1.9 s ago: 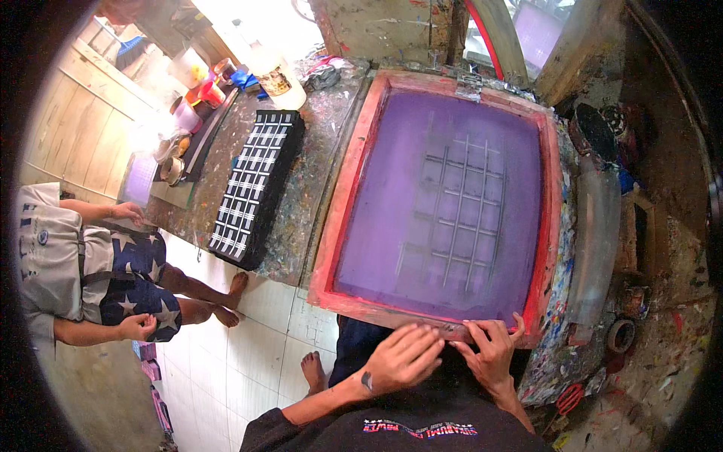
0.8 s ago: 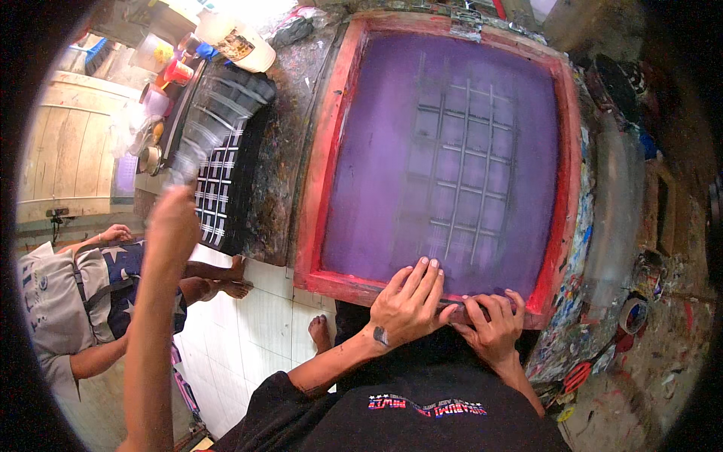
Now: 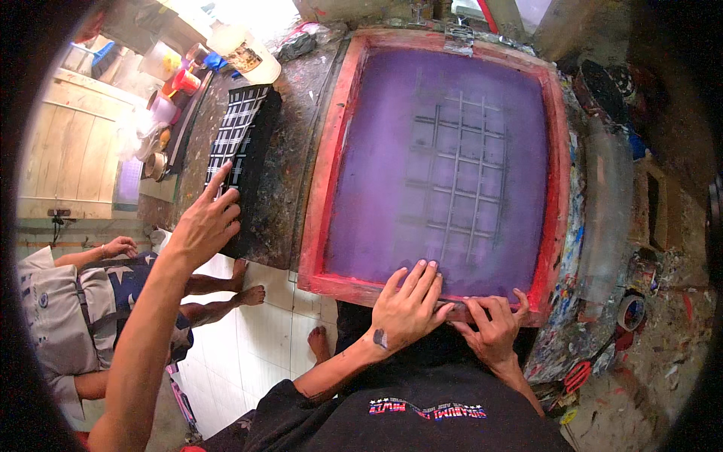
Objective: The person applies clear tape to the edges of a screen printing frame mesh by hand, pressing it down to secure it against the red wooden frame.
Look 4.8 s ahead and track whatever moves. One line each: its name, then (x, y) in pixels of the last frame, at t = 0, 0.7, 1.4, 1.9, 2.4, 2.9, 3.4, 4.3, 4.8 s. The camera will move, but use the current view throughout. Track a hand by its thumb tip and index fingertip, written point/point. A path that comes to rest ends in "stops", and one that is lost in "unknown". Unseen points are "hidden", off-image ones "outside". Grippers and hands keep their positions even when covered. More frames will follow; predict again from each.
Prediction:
red wooden screen printing frame with purple mesh: (438, 169) (438, 169) (438, 169) (438, 169) (438, 169) (438, 169) (450, 164) (447, 154) (446, 156)
left hand: (448, 303)/(436, 276) (492, 148)/(485, 107) (479, 152)/(467, 114) (467, 199)/(459, 155) (473, 207)/(464, 163) (515, 168)/(516, 128) unknown
right hand: (450, 322)/(469, 301) (450, 317)/(471, 296) (451, 311)/(472, 290) (445, 302)/(471, 286) (444, 309)/(476, 293) (445, 318)/(472, 299) (487, 143)/(510, 119) (499, 133)/(513, 116) (545, 267)/(565, 250)

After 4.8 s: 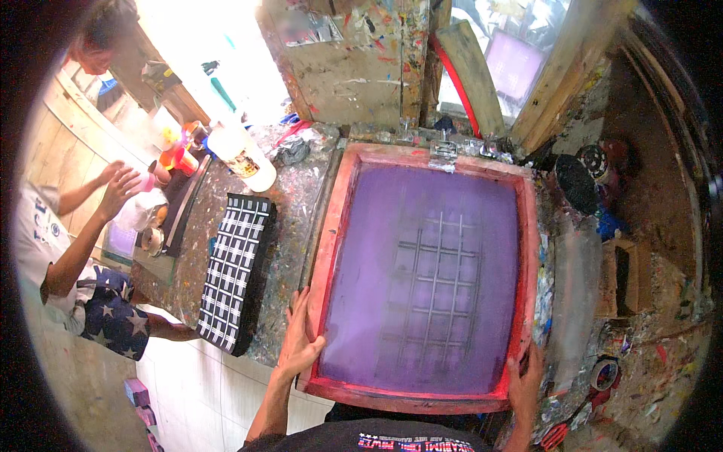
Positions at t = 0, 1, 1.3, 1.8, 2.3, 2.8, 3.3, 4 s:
left hand: (325, 338)/(304, 295) (314, 320)/(307, 297) (312, 320)/(304, 297) (324, 334)/(308, 298) (319, 327)/(303, 295) (322, 325)/(304, 298) (391, 187)/(376, 160) (415, 134)/(401, 130)
right hand: (511, 359)/(531, 340) (521, 365)/(521, 351) (520, 364)/(520, 352) (519, 371)/(527, 358) (493, 362)/(520, 337) (441, 246)/(459, 216) (459, 145)/(467, 143) (438, 137)/(447, 133)

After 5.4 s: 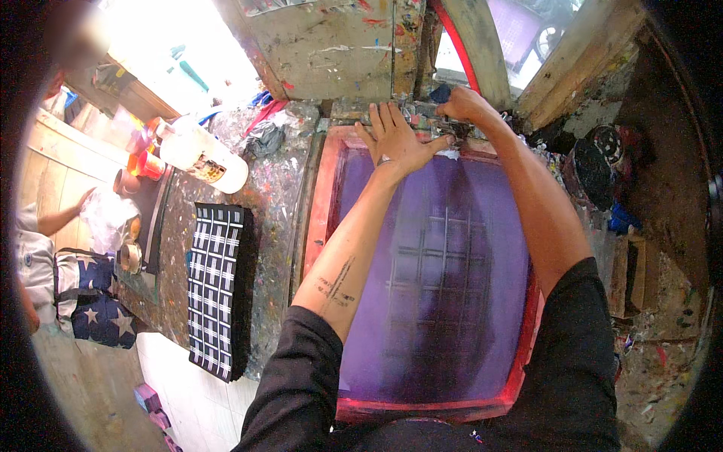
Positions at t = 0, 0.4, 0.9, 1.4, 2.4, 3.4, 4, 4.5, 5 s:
left hand: (448, 143)/(385, 107) (449, 141)/(386, 104) (449, 142)/(386, 104) (445, 157)/(395, 112) (450, 153)/(398, 115) unknown
right hand: (434, 118)/(450, 109) (427, 106)/(447, 116) (426, 114)/(445, 112) (437, 115)/(454, 115) (441, 98)/(456, 118) (443, 104)/(447, 115) (441, 109)/(447, 99) (446, 128)/(455, 121) (452, 126)/(459, 120)

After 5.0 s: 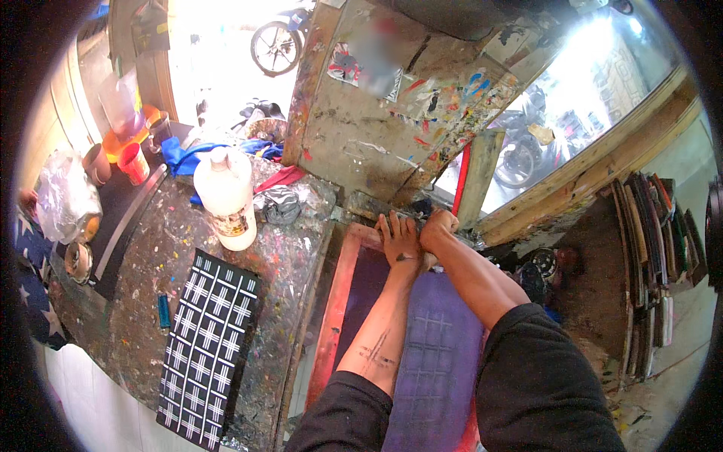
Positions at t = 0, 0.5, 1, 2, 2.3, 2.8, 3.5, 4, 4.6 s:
metal screw clamp: (433, 260) (443, 252) (425, 251) (477, 289) (494, 395) outside outside outside (443, 438)
left hand: (424, 248)/(404, 216) (418, 231)/(408, 215) (405, 239)/(392, 217) (437, 267)/(427, 228) (490, 378)/(476, 387) outside (434, 440)/outside (446, 447)/outside outside/(457, 441)
right hand: (431, 239)/(438, 235) (439, 230)/(449, 224) (425, 229)/(430, 226) (485, 250)/(482, 262) (516, 361)/(506, 376) outside (547, 415)/(509, 426) (536, 425)/(498, 445) (444, 421)/(427, 422)

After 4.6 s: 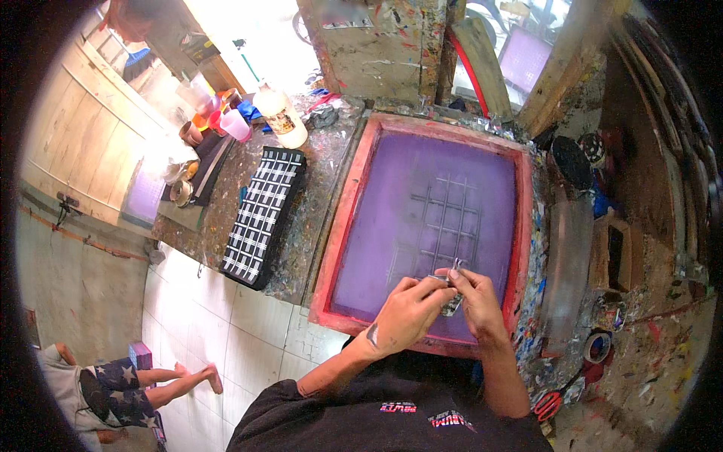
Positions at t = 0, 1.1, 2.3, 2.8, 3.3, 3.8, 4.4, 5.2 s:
red wooden screen printing frame with purple mesh: (428, 229) (428, 229) (428, 229) (439, 220) (434, 218) (435, 231) (433, 212) (433, 212)
metal screw clamp: (451, 294) (451, 136) (454, 137) (453, 136) (452, 138) (454, 138) stops
left hand: (446, 306)/(456, 289) (451, 138)/(420, 92) (457, 138)/(412, 103) (431, 108)/(411, 103) (450, 144)/(416, 105) unknown
right hand: (451, 272)/(438, 275) (443, 119)/(462, 121) (442, 113)/(463, 112) (462, 102)/(469, 102) (470, 122)/(473, 117) (518, 260)/(532, 244) (451, 113)/(464, 116) (445, 104)/(464, 110)

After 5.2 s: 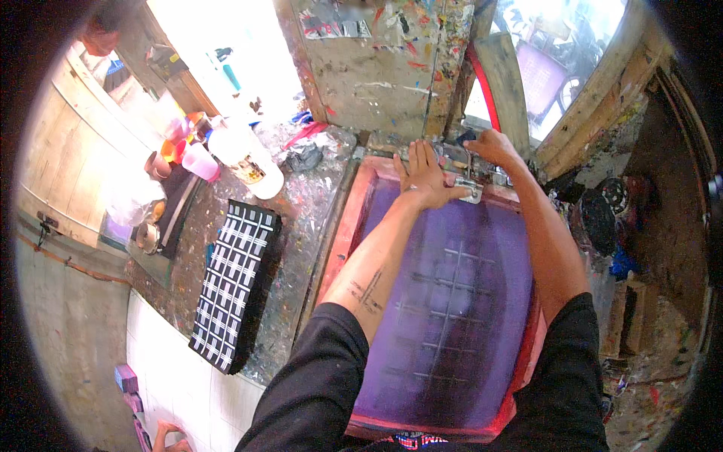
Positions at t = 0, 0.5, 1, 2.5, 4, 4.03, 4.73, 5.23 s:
metal screw clamp: (469, 188) (468, 187) (469, 186) (490, 176) (469, 172) (470, 173) (461, 180) (469, 185)
right hand: (456, 141)/(477, 148) (450, 147)/(472, 150) (456, 150)/(475, 152) (479, 148)/(488, 151) (448, 138)/(465, 141) (450, 135)/(466, 140) (449, 159)/(457, 146) (452, 151)/(465, 156)

